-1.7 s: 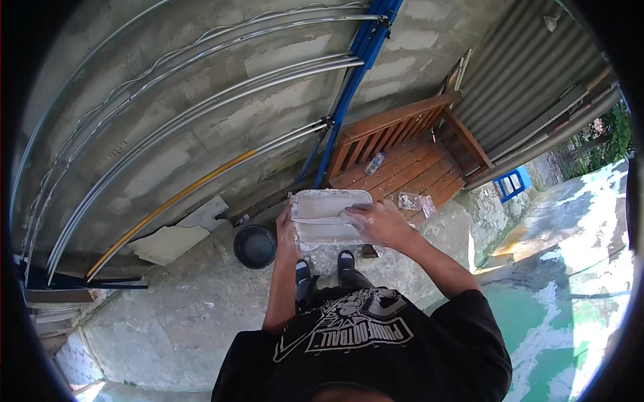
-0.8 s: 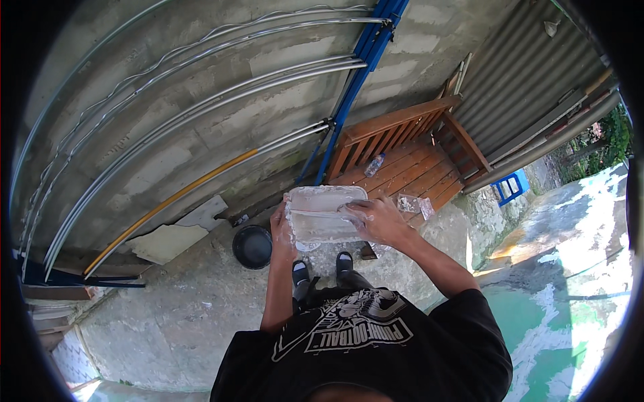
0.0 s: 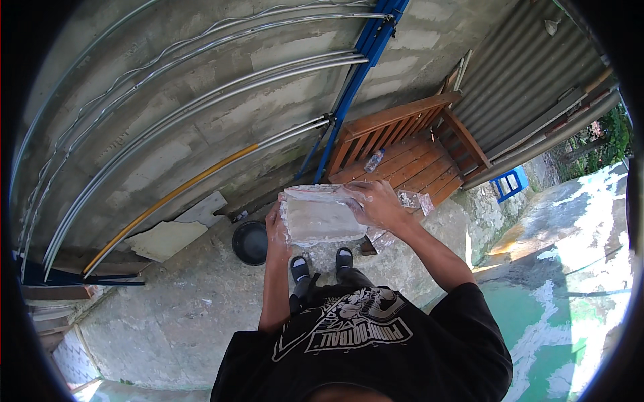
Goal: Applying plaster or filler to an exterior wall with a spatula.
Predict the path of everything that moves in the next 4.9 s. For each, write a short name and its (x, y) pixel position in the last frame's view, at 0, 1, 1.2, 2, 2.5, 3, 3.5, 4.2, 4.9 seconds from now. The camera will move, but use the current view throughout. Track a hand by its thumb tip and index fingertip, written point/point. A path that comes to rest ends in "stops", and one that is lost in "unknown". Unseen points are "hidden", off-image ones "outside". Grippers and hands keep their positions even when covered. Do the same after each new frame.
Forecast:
white rectangular plastic mixing tray: (324, 215) (318, 224) (319, 229) (272, 214) (267, 239) (276, 240) (273, 237) (257, 254) (258, 247)
flat pink plaster-stained scraper: (318, 195) (308, 192) (302, 194) (243, 191) (244, 228) (254, 233) (249, 232) (232, 246) (236, 236)
small clear plastic cup: hidden hidden hidden hidden (360, 215) (360, 215) (323, 218) (313, 234) (305, 246)
left hand: (281, 200)/(295, 195) (280, 207)/(288, 198) (285, 208)/(287, 197) (235, 216)/(235, 208) (246, 248)/(240, 244) (260, 250)/(253, 247) (255, 249)/(247, 246) (239, 263)/(229, 262) (243, 253)/(230, 252)
right hand: (352, 205)/(340, 192) (340, 196)/(330, 180) (330, 195)/(321, 177) (332, 160)/(334, 151) (365, 210)/(369, 206) (364, 210)/(367, 208) (329, 221)/(334, 220) (305, 234)/(306, 234) (299, 246)/(299, 242)

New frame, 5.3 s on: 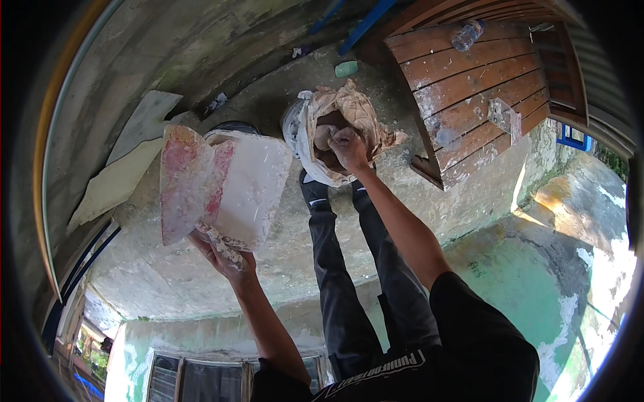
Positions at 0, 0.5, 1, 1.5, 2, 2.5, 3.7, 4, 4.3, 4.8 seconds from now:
white rectangular plastic mixing tray: (243, 189) (282, 173) (303, 170) (306, 174) (316, 177) (323, 174) (390, 182) (453, 252) (502, 329) outside
flat pink plaster-stained scraper: (193, 183) (235, 164) (256, 157) (259, 162) (270, 164) (276, 162) (354, 146) (451, 191) (550, 305) hidden
small clear plastic cup: (326, 138) (361, 148) (327, 184) (349, 151) (332, 186) (349, 196) (432, 105) (556, 193) hidden hidden
left hand: (208, 234)/(185, 217) (243, 213)/(223, 197) (260, 208)/(241, 190) (263, 213)/(245, 195) (273, 215)/(253, 194) (281, 212)/(262, 194) (337, 203)/(318, 171) (410, 248)/(399, 197) (456, 364)/(484, 302) unknown
right hand: (329, 142)/(337, 138) (360, 177)/(375, 167) (339, 215)/(350, 199) (356, 185)/(368, 170) (347, 208)/(358, 194) (357, 230)/(365, 219) (447, 114)/(449, 103) (537, 211)/(559, 161) (571, 296)/(589, 253) unknown

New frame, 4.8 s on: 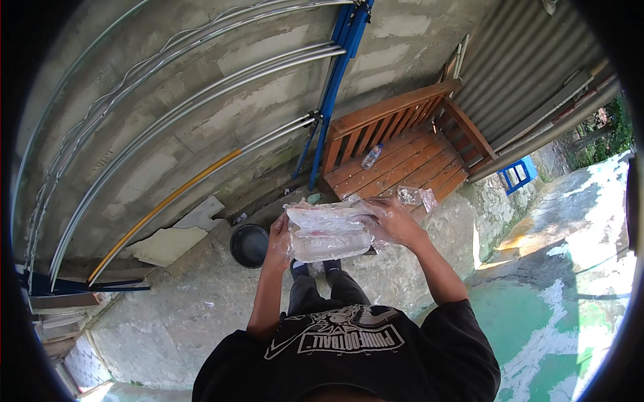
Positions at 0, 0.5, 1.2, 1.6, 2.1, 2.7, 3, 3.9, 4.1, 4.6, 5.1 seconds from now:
white rectangular plastic mixing tray: (329, 233) (317, 233) (311, 230) (314, 242) (326, 236) (335, 238) (336, 235) (334, 240) (334, 236) (336, 241) (337, 233)
flat pink plaster-stained scraper: (325, 217) (308, 204) (303, 230) (310, 215) (316, 236) (330, 227) (332, 232) (332, 224) (328, 238) (338, 209) (334, 231)
left hand: (289, 214)/(300, 209) (273, 201)/(289, 202) (269, 198)/(287, 201) (278, 200)/(294, 202) (291, 196)/(306, 201) (298, 195)/(317, 201) (300, 193)/(318, 199) (298, 196)/(315, 203) (297, 195)/(314, 201) (304, 199)/(318, 199) (301, 194)/(317, 198)
right hand: (360, 222)/(355, 207) (345, 211)/(342, 193) (345, 236)/(341, 219) (350, 226)/(349, 209) (362, 246)/(359, 229) (371, 239)/(370, 222) (380, 242)/(377, 225) (376, 242)/(374, 224) (373, 248)/(370, 231) (375, 226)/(377, 210) (379, 242)/(378, 227)

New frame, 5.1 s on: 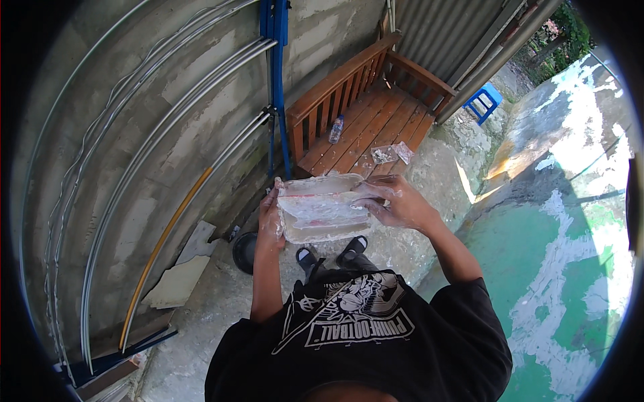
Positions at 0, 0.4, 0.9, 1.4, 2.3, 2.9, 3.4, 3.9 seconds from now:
white rectangular plastic mixing tray: (324, 209) (336, 210) (335, 207) (338, 211) (322, 211) (309, 215) (307, 216) (298, 211)
flat pink plaster-stained scraper: (319, 207) (331, 173) (328, 198) (331, 186) (312, 208) (300, 210) (294, 191) (290, 211)
left hand: (278, 186)/(294, 184) (292, 180)/(305, 177) (290, 181)/(304, 180) (294, 181)/(308, 180) (275, 188)/(290, 184) (264, 191)/(278, 188) (260, 190)/(275, 187) (252, 189)/(269, 188)
right hand: (363, 204)/(358, 190) (371, 185)/(366, 170) (370, 197)/(363, 183) (373, 189)/(367, 173) (352, 203)/(346, 189) (340, 205)/(332, 190) (337, 192)/(328, 177) (328, 207)/(319, 193)

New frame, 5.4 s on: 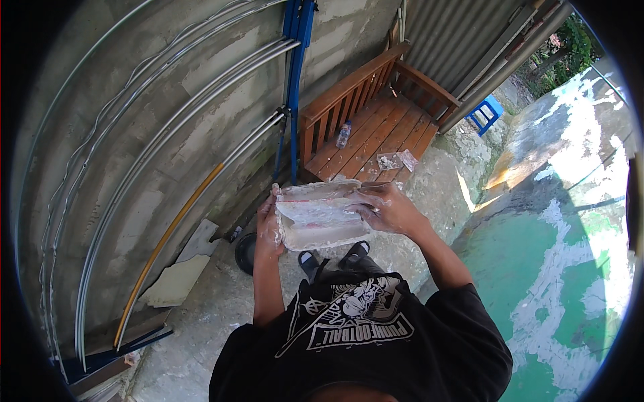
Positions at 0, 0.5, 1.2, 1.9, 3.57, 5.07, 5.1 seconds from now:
white rectangular plastic mixing tray: (324, 216) (321, 220) (321, 222) (325, 215) (312, 202) (318, 209) (318, 208)
flat pink plaster-stained scraper: (317, 211) (310, 211) (309, 195) (305, 180) (291, 199) (299, 206) (299, 205)
small clear plastic cup: hidden hidden hidden hidden (341, 176) (331, 200) (333, 197)
left hand: (275, 190)/(293, 191) (273, 194)/(288, 194) (268, 195)/(284, 194) (289, 201)/(289, 194) (295, 213)/(291, 212) (300, 219)/(299, 217) (300, 219)/(298, 217)
right hand: (356, 212)/(350, 198) (351, 213)/(343, 200) (351, 198)/(343, 184) (336, 173)/(324, 161) (342, 183)/(348, 182) (332, 206)/(339, 201) (332, 205)/(339, 200)

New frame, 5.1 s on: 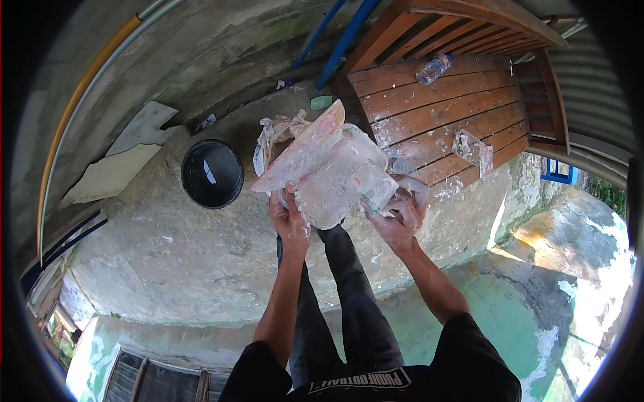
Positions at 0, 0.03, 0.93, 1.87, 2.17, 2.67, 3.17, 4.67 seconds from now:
white rectangular plastic mixing tray: (336, 177) (336, 175) (207, 187) (193, 191) (226, 177) (271, 170) (290, 172) (341, 201)
flat pink plaster-stained scraper: (302, 151) (302, 148) (169, 178) (157, 180) (187, 163) (230, 152) (252, 149) (316, 159)
small clear plastic cup: (375, 187) (383, 183) hidden hidden (288, 159) (308, 169) (323, 175) (409, 138)
left hand: (290, 181)/(291, 170) (288, 181)/(289, 170) (177, 213)/(175, 204) (175, 204)/(177, 197) (188, 198)/(192, 193) (225, 189)/(223, 179) (246, 187)/(247, 176) (293, 192)/(292, 175)
right hand: (368, 199)/(390, 205) (370, 196)/(391, 202) (289, 158)/(292, 156) (272, 168)/(276, 161) (290, 164)/(300, 156) (302, 187)/(319, 181) (317, 202)/(329, 193) (412, 160)/(419, 143)

